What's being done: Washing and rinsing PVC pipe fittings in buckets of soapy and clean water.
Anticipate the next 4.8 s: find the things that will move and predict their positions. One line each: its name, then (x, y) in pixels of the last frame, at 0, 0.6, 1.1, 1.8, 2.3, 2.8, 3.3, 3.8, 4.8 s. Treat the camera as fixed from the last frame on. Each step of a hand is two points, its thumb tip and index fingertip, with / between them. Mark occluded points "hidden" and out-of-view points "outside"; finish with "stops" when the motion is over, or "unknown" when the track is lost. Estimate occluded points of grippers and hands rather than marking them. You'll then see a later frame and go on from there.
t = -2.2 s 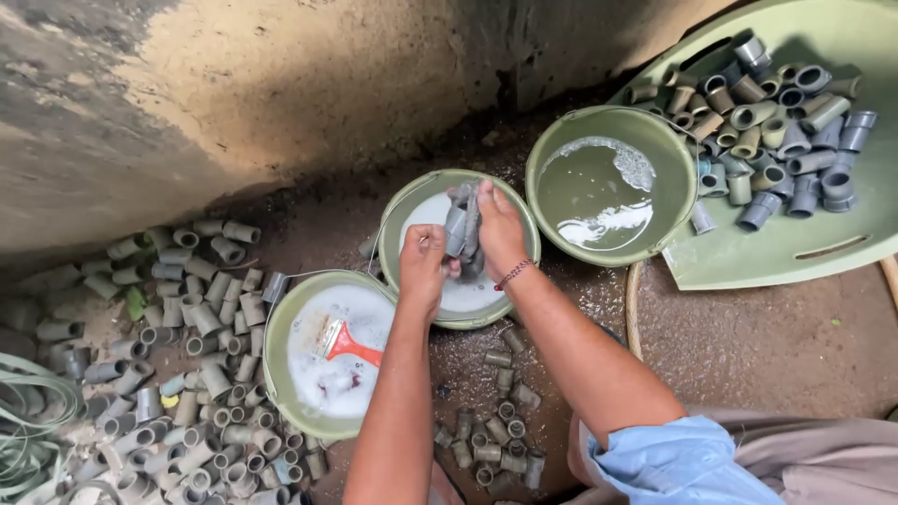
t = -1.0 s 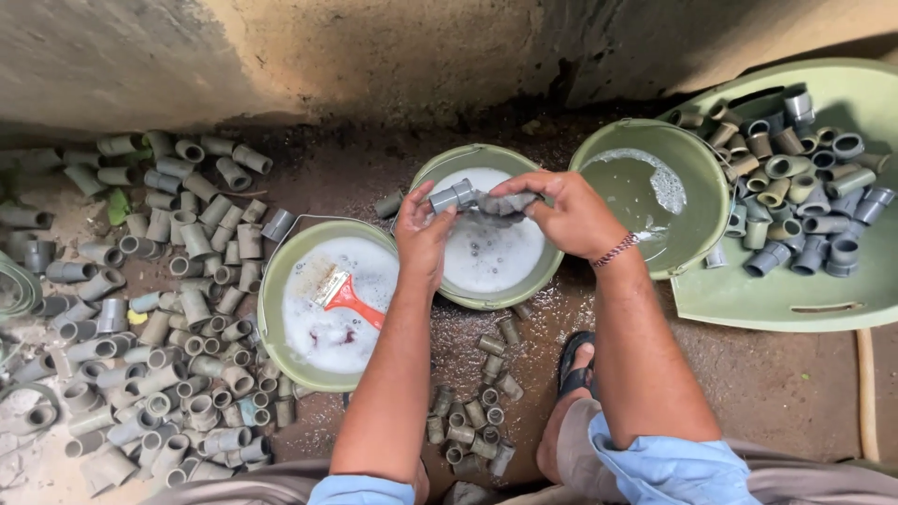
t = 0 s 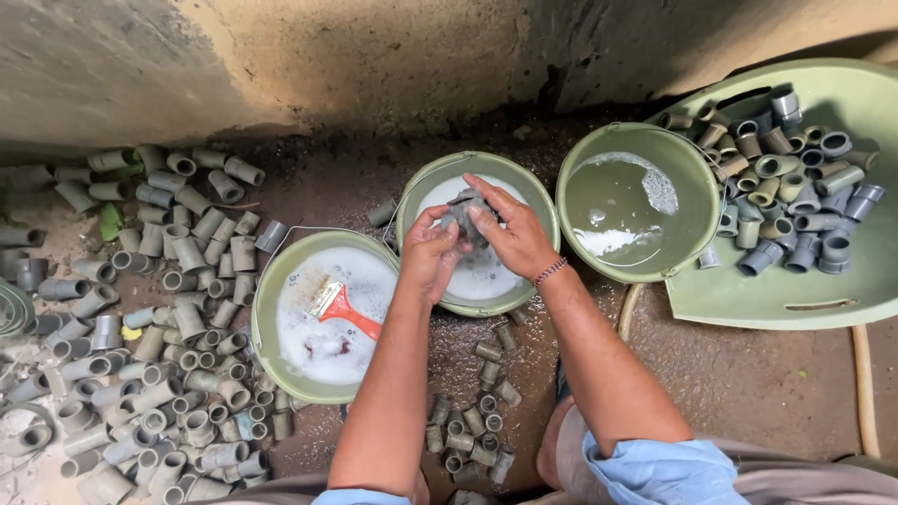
grey PVC pipe fitting: (452, 222) (434, 217) (419, 213) (463, 226) hidden hidden hidden hidden hidden
grey scouring cloth: (473, 217) (482, 229) (446, 208) (487, 207) (475, 226) (478, 231) (475, 224) (465, 234) (472, 235)
left hand: (457, 223)/(450, 209) (456, 216)/(466, 219) (426, 203)/(420, 192) (468, 226)/(471, 219) (448, 211)/(452, 230) (447, 222)/(454, 239) (445, 219)/(449, 233) (437, 219)/(444, 235) (447, 222)/(445, 237)
right hand: (474, 212)/(467, 180) (492, 213)/(482, 210) (474, 220)/(475, 209) (478, 198)/(476, 199) (465, 232)/(468, 209) (471, 234)/(472, 212) (468, 223)/(466, 207) (478, 214)/(462, 222) (480, 218)/(467, 222)

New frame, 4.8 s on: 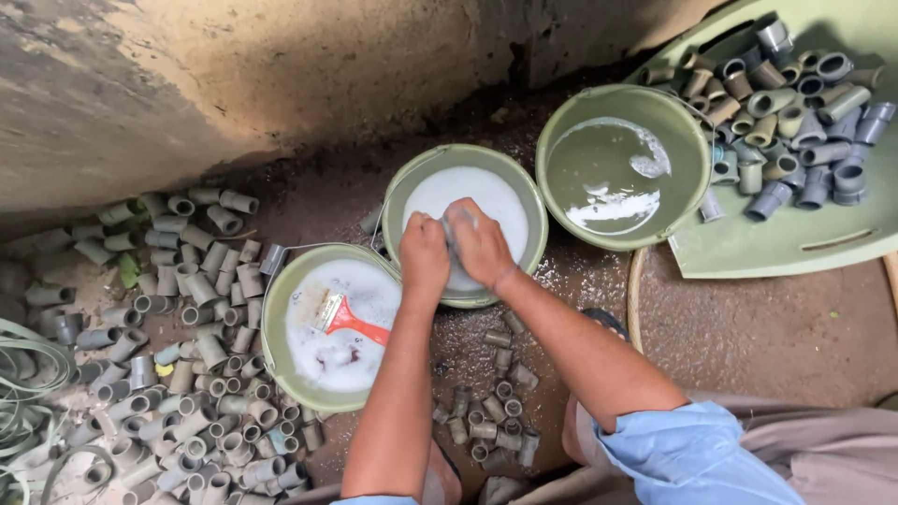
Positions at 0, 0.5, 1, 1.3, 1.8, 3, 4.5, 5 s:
grey PVC pipe fitting: hidden hidden hidden hidden hidden hidden (438, 234) (432, 216)
grey scouring cloth: (453, 227) (453, 227) (448, 215) (435, 227) (445, 229) (446, 218) (461, 216) (487, 183)
left hand: (429, 218)/(430, 233) (431, 215)/(433, 228) (421, 209)/(424, 224) (419, 209)/(430, 225) (422, 211)/(436, 234) (422, 227)/(424, 234) (454, 234)/(447, 215) (419, 220)/(424, 199)
right hand: (457, 209)/(447, 215) (459, 203)/(448, 214) (450, 197)/(441, 205) (428, 247)/(425, 211) (430, 247)/(432, 213) (428, 224)/(435, 218) (464, 178)/(468, 179) (469, 191)/(477, 167)

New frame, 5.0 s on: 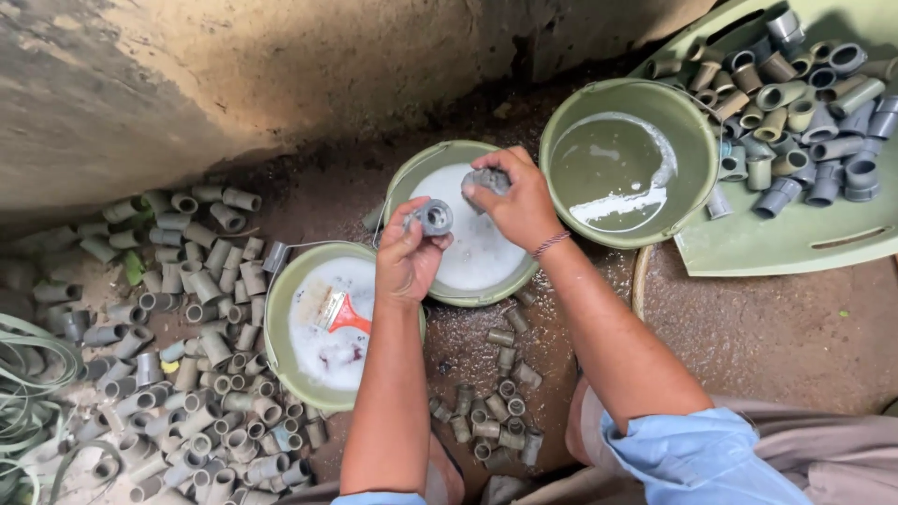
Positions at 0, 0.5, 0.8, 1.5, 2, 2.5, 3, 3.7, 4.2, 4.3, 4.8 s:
grey PVC pipe fitting: (431, 217) (420, 218) (442, 252) (436, 234) (440, 244) (440, 251) (437, 242) (439, 223) (432, 224) (428, 220) (430, 214)
grey scouring cloth: (485, 184) (479, 212) (471, 216) (463, 204) (464, 216) (452, 211) (470, 220) (466, 216) (448, 220) (439, 223) (444, 209)
left hand: (417, 221)/(422, 200) (407, 219)/(409, 207) (433, 208)/(434, 198) (408, 199)/(417, 224) (433, 204)/(425, 220) (443, 211)/(435, 207) (434, 201)/(433, 217) (426, 200)/(432, 202) (408, 202)/(419, 213) (400, 200)/(413, 217) (436, 215)/(428, 199)
right hand: (467, 191)/(475, 168) (470, 226)/(466, 197) (472, 224)/(465, 190) (501, 191)/(497, 196) (496, 204)/(491, 197) (468, 210)/(468, 203) (468, 220)/(474, 188) (464, 207)/(470, 159) (455, 203)/(468, 156) (430, 238)/(443, 171) (454, 201)/(486, 144)

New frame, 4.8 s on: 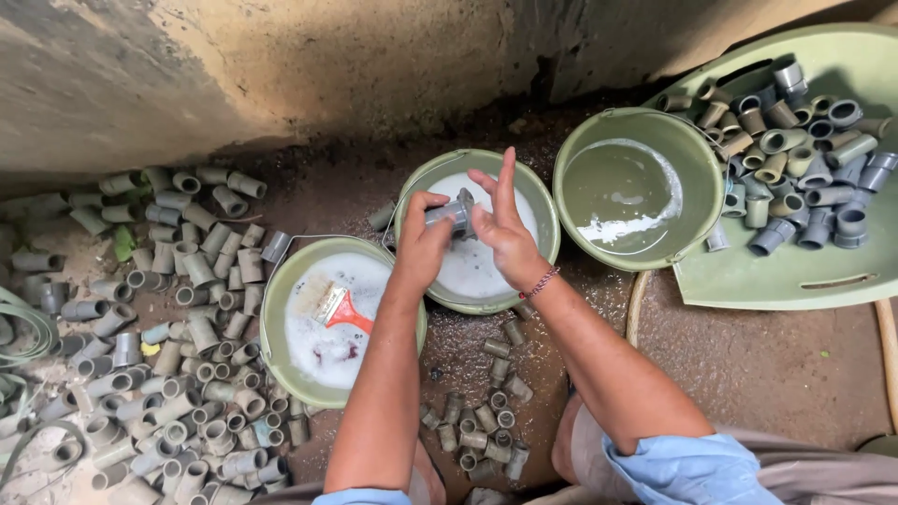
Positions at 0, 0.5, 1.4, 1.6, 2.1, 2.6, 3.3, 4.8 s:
grey PVC pipe fitting: (446, 216) (462, 218) (470, 214) (478, 217) (470, 228) (465, 235) (469, 238) (463, 231)
grey scouring cloth: (466, 212) (478, 208) (491, 191) (504, 208) (494, 188) (498, 193) (505, 190) (492, 221)
left hand: (453, 217)/(446, 201) (444, 203)/(454, 215) (477, 225)/(465, 216) (475, 227)/(474, 210) (476, 233)/(465, 220) (454, 211)/(468, 228) (462, 212)/(474, 230) (467, 237)/(439, 211)
right hand: (478, 204)/(513, 152) (476, 230)/(461, 148) (485, 220)/(518, 140) (486, 216)/(521, 153) (484, 223)/(503, 154) (470, 285)/(454, 218) (477, 263)/(467, 203) (493, 258)/(486, 201)

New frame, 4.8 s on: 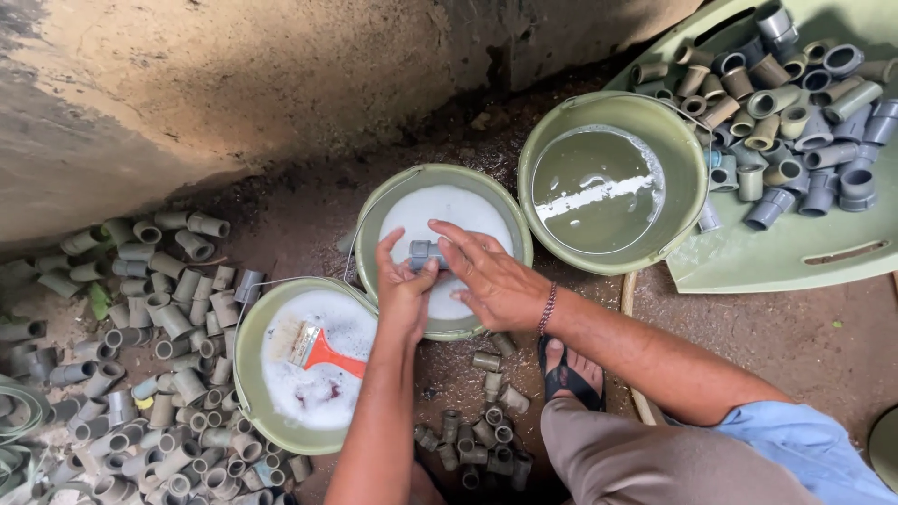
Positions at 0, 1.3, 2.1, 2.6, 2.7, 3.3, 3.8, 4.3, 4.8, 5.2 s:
grey PVC pipe fitting: (428, 255) (458, 259) (457, 258) (452, 264) (449, 267) (462, 254) (459, 258) (460, 254) (397, 258) (406, 262)
grey scouring cloth: (446, 255) hidden hidden hidden (473, 288) (478, 241) (481, 259) (484, 273) (469, 252) (475, 252)
left hand: (432, 262)/(400, 236) (439, 239)/(458, 262) (430, 236)/(458, 254) (429, 239)/(451, 247) (426, 243)/(450, 256) (434, 231)/(468, 258) (419, 232)/(464, 253) (472, 268)/(478, 264) (364, 246)/(388, 242) (369, 248)/(391, 246)
right hand: (456, 291)/(431, 240) (454, 304)/(459, 210) (462, 263)/(463, 195) (463, 283)/(450, 218) (457, 300)/(445, 227) (460, 285)/(481, 187) (454, 311)/(453, 212) (474, 246)/(499, 190) (476, 278)/(447, 258) (484, 276)/(458, 261)

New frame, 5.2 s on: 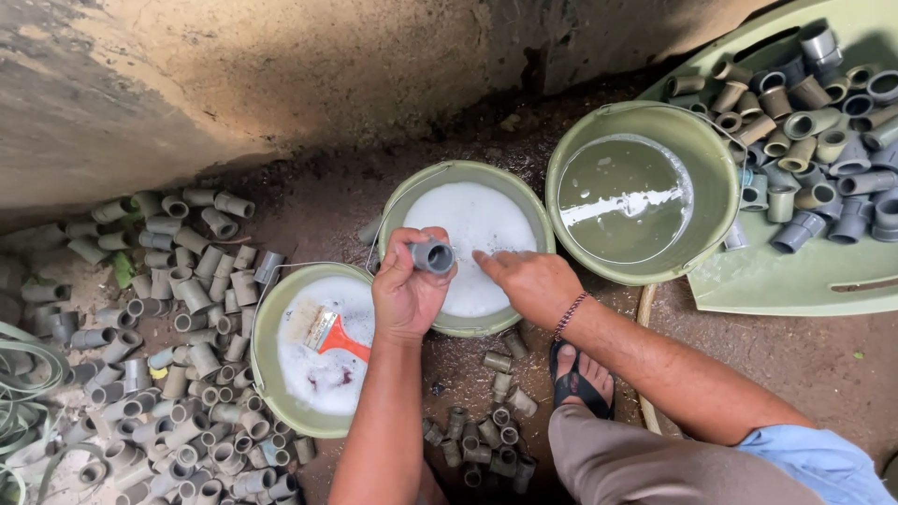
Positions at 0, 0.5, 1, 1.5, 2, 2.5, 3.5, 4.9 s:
grey PVC pipe fitting: (431, 257) (438, 264) (472, 252) (587, 195) (600, 202) (589, 189) hidden (605, 195)
grey scouring cloth: (496, 253) (504, 253) (513, 254) (507, 238) stops
left hand: (395, 240)/(417, 240) (404, 245)/(424, 248) (451, 244)/(458, 237) (581, 181)/(567, 184) (590, 182)/(572, 176) (596, 185)/(571, 179) (595, 192)/(600, 196) (585, 209)/(604, 189)
right hand: (504, 277)/(480, 260) (491, 269)/(488, 248) (489, 278)/(486, 228) (659, 163)/(634, 177) (669, 159)/(641, 172) (614, 214)/(612, 222) (688, 141)/(640, 168) (690, 147)/(658, 161)

